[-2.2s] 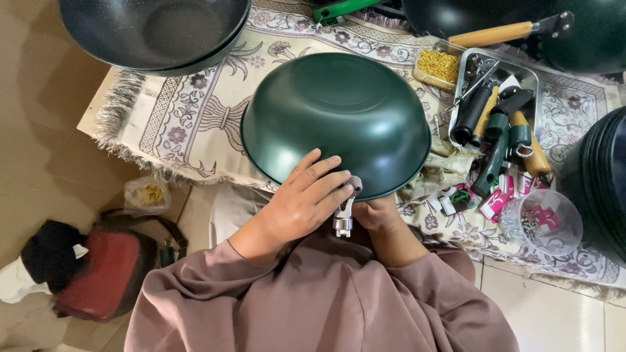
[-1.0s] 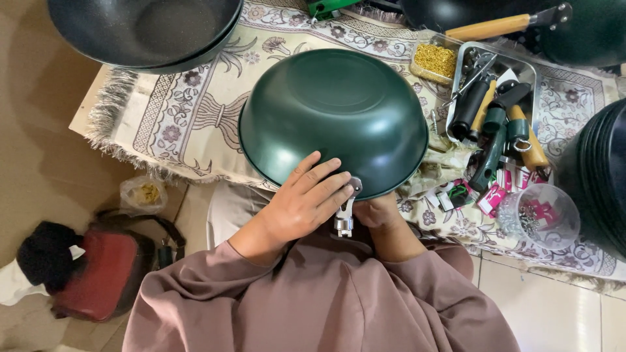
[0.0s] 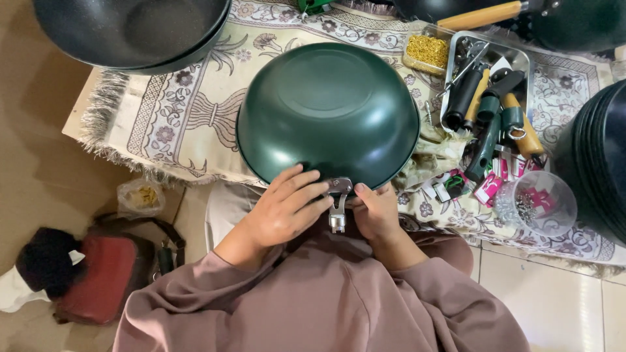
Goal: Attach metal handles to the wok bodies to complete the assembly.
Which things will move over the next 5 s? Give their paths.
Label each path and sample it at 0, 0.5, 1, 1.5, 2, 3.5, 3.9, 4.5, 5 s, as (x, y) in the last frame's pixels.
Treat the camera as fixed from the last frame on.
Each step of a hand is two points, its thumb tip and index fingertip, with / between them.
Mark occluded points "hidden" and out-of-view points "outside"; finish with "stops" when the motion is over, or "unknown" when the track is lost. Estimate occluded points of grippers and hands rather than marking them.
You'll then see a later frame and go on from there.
green wok with dark interior: (328, 117) (328, 119) (330, 128) (313, 132) (308, 132) (317, 125) (319, 124) (319, 123) (324, 124)
metal handle bracket: (338, 199) (334, 197) (336, 205) (318, 214) (314, 215) (326, 203) (336, 200) (341, 198) (347, 203)
left hand: (327, 209)/(330, 200) (333, 211)/(332, 192) (345, 203)/(344, 189) (323, 211)/(321, 195) (319, 211)/(316, 195) (330, 199)/(323, 172) (340, 196)/(338, 172) (350, 189)/(347, 177) (356, 195)/(355, 187)
right hand: (353, 184)/(361, 165) (350, 179)/(359, 160) (353, 190)/(358, 174) (421, 210)/(420, 201) (527, 212)/(514, 203) (512, 206)/(511, 207) (523, 209)/(513, 209) (393, 185)/(384, 198) (353, 193)/(348, 201)

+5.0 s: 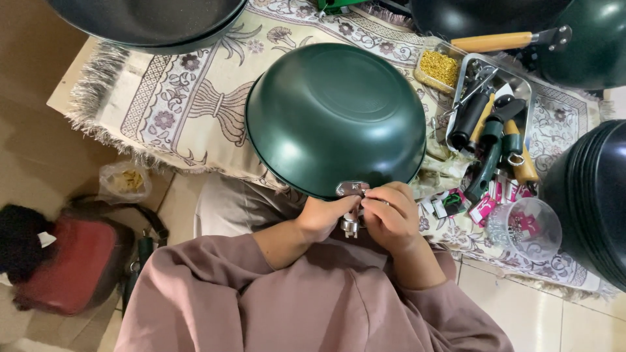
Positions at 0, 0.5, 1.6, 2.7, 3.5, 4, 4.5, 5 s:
left hand: (361, 196)/(361, 188) (362, 196)/(362, 187) (356, 193)/(354, 179) (355, 194)/(354, 182) (355, 191)/(354, 175) stops
right hand: (367, 195)/(361, 203) (367, 197)/(365, 197) (367, 197)/(363, 199) (364, 196)/(361, 198) (364, 196)/(363, 197) (366, 196)/(366, 197) (364, 197)/(365, 193) (366, 195)/(365, 190)

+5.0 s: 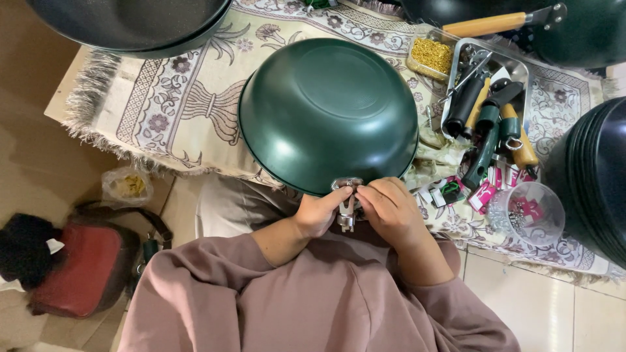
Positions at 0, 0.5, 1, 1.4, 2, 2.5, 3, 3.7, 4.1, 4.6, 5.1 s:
handful of small silver screws: hidden hidden (374, 202) (378, 204) (376, 204) (386, 193) (386, 194) (389, 193) (389, 193) (386, 195) (383, 195)
right hand: (359, 194)/(359, 189) (364, 193)/(361, 188) (359, 194)/(363, 185) (363, 190)/(366, 187) (360, 196)/(363, 186) (372, 190)/(363, 188) (362, 193)/(362, 190) stops

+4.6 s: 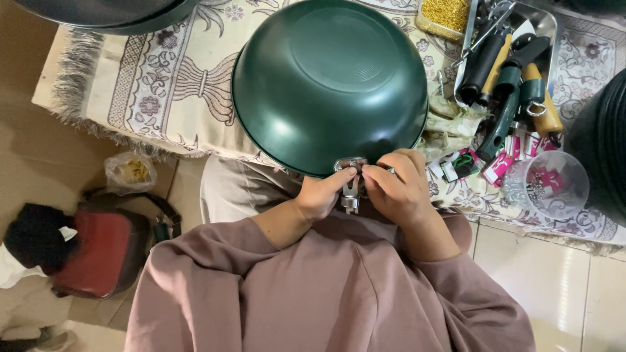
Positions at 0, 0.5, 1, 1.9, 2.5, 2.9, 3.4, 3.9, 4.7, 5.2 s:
green wok with dark interior: (330, 88) (331, 88) (330, 88) (331, 92) (330, 94) (329, 92) (331, 93) (330, 91) (349, 92) (367, 64)
metal handle bracket: (350, 180) (351, 180) (351, 180) (348, 184) (347, 187) (347, 185) (347, 185) (343, 182) (363, 180) (362, 201)
left hand: (357, 167)/(355, 152) (358, 167)/(356, 154) (355, 167)/(356, 158) (358, 172)/(355, 157) (358, 173)/(356, 162) (353, 173)/(351, 157) (356, 171)/(353, 157) (353, 169)/(346, 155) (343, 213)/(352, 202) (310, 187)/(281, 138)
right hand: (366, 170)/(365, 170) (367, 173)/(367, 170) (360, 183)/(357, 178) (357, 184)/(357, 188) (358, 193)/(353, 186) (359, 183)/(354, 181) (363, 183)/(354, 182) (387, 170)/(389, 164) (384, 161)/(396, 140) (380, 178)/(387, 137)

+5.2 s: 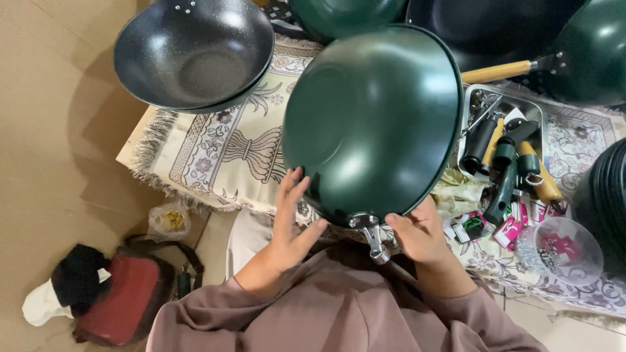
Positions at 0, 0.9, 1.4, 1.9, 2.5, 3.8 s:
green wok with dark interior: (372, 125) (319, 165) (326, 152) stops
metal handle bracket: (371, 234) (402, 208) (418, 195) stops
stained pale rag: (457, 194) (457, 194) (457, 194) (457, 194) (436, 177) (425, 174)
left hand: (326, 218)/(305, 177) (268, 229)/(260, 195) (259, 220)/(234, 199) (392, 269)/(407, 262) (417, 248)/(432, 212) (419, 237)/(426, 210)
right hand: (385, 215)/(390, 180) (380, 235)/(368, 231) (394, 208)/(388, 209) (447, 216)/(447, 214) (426, 219)/(426, 203) (479, 216)/(484, 198)

